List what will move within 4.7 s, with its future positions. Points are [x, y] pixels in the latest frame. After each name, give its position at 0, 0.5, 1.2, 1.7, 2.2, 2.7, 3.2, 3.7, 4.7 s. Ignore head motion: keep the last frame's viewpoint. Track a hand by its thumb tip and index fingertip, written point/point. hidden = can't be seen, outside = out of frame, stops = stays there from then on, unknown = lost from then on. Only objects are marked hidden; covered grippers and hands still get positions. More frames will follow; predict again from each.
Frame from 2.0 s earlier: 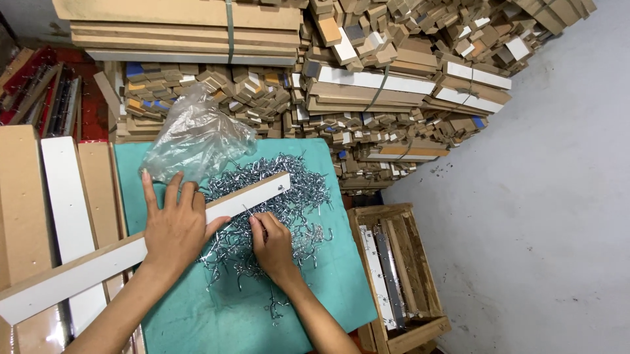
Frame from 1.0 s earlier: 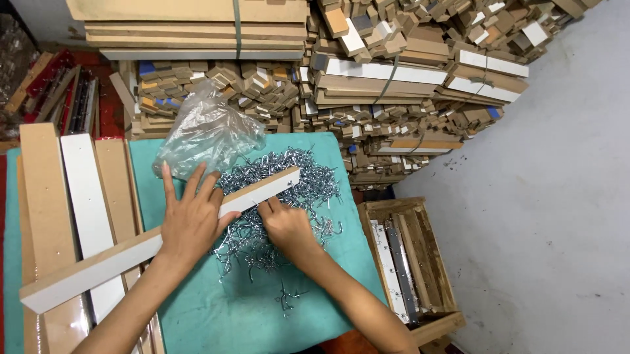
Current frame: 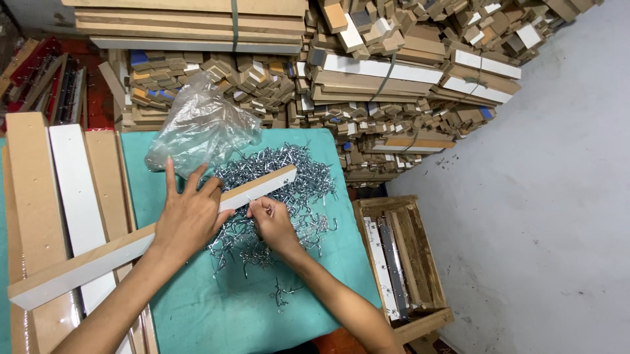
left hand: [230, 212]/[215, 196] [227, 213]/[219, 193] [225, 215]/[221, 194] [215, 212]/[226, 196] [213, 215]/[225, 196] [233, 216]/[222, 196] [242, 207]/[225, 197] [224, 215]/[224, 200] [225, 216]/[227, 195]
right hand: [252, 205]/[248, 219] [252, 203]/[250, 216] [254, 202]/[261, 210] [254, 201]/[257, 213] [254, 202]/[257, 208] [254, 202]/[260, 211] [265, 206]/[266, 205] [253, 199]/[251, 208] [253, 194]/[252, 204]

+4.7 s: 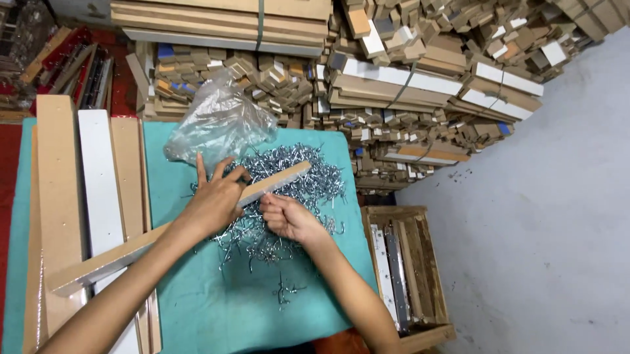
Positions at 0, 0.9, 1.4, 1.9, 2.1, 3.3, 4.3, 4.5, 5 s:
long white-faced wooden strip: [247, 194] [245, 196] [248, 195] [248, 196] [248, 196] [229, 197] [232, 206] stops
small blue and yellow box: hidden hidden hidden hidden hidden hidden outside outside [219, 83]
left hand: [238, 212]/[242, 192] [248, 212]/[236, 202] [245, 211]/[236, 200] [242, 210]/[237, 197] [241, 209]/[238, 200] [239, 197]/[217, 186] outside outside [214, 104]/[212, 62]
right hand: [267, 193]/[265, 203] [269, 202]/[270, 208] [272, 200]/[272, 205] [264, 195]/[262, 207] [263, 198]/[270, 203] [251, 184]/[268, 171] [201, 28]/[188, 17] [202, 25]/[190, 19] [233, 87]/[248, 57]

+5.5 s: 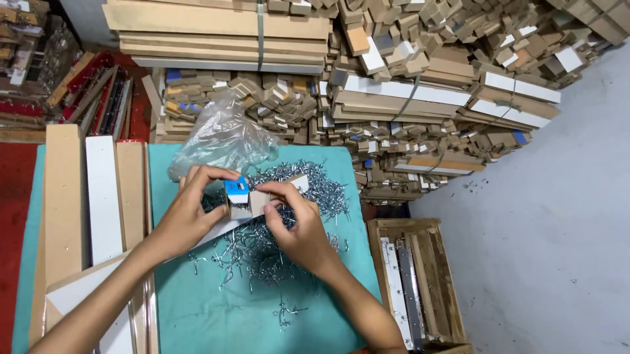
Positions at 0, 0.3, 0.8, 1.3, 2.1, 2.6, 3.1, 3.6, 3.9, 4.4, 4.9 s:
long white-faced wooden strip: [219, 228] [219, 228] [219, 228] [219, 228] [219, 228] [219, 228] [251, 204] [225, 219] [231, 216] [238, 217] [236, 217]
small blue and yellow box: [240, 197] [243, 212] [249, 216] [264, 202] [344, 164] [336, 165] [329, 167] stops
metal screw hook: [269, 213] [269, 213] [269, 213] [269, 213] [269, 213] [269, 213] [284, 199] [274, 202] [266, 205] [268, 206] [271, 207]
left hand: [229, 210]/[236, 177] [233, 218]/[236, 192] [236, 225]/[240, 197] [248, 222]/[254, 189] [324, 172]/[319, 156] [314, 167]/[315, 162] [245, 209]/[236, 181] [233, 222]/[220, 197] [226, 232]/[231, 207] [228, 235]/[234, 213] [229, 234]/[232, 213]
right hand: [266, 204]/[258, 187] [276, 217]/[263, 205] [275, 217]/[267, 206] [280, 208]/[283, 185] [345, 166]/[355, 161] [341, 169]/[348, 164] [288, 199]/[290, 188] [272, 210]/[280, 211] [264, 212]/[270, 218] [267, 209]/[272, 217] [270, 211]/[274, 213]

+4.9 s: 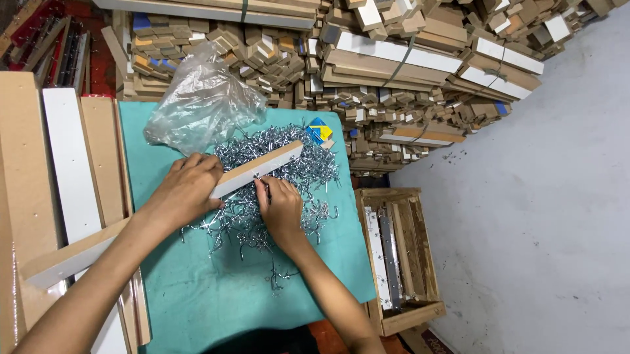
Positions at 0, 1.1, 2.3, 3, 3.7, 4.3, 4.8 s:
long white-faced wooden strip: [224, 184] [228, 182] [221, 185] [211, 187] [197, 200] [192, 199] [188, 202]
left hand: [215, 204]/[218, 182] [216, 203]/[217, 184] [220, 204]/[219, 184] [219, 201]/[210, 176] [204, 209]/[185, 182] [202, 210]/[180, 184] [200, 209]/[180, 187]
right hand: [257, 181]/[261, 182] [258, 179]/[259, 190] [259, 180]/[260, 183] [257, 195]/[265, 181] [262, 201]/[261, 199] [289, 200]/[291, 187] [291, 202]/[300, 186]

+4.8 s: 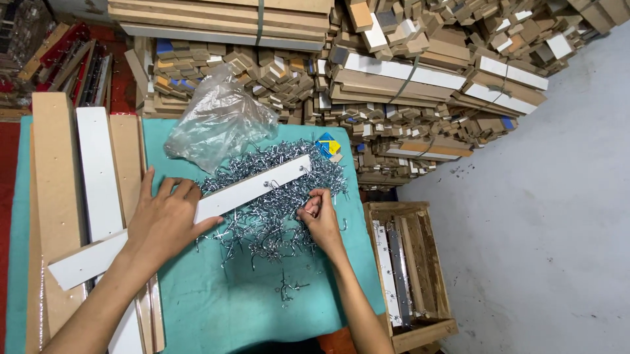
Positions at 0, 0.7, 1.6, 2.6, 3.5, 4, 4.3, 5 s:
right hand: [300, 211]/[309, 195] [269, 228]/[267, 215] [283, 219]/[284, 217] [242, 224]/[236, 216] [258, 203]/[238, 213] [245, 220]/[236, 218] [242, 224]/[232, 220] [235, 217]/[233, 215]

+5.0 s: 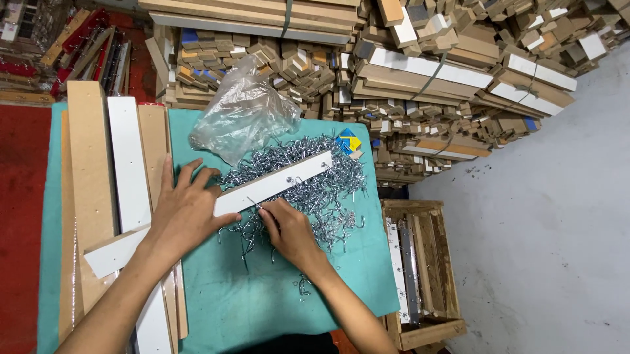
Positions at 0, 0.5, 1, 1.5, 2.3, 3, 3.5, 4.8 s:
right hand: [260, 212]/[258, 209] [259, 212]/[261, 218] [257, 205]/[257, 211] [252, 199]/[252, 206] [251, 219]/[261, 219] [249, 223]/[257, 221] [259, 229]/[260, 217] [257, 220]/[262, 219]

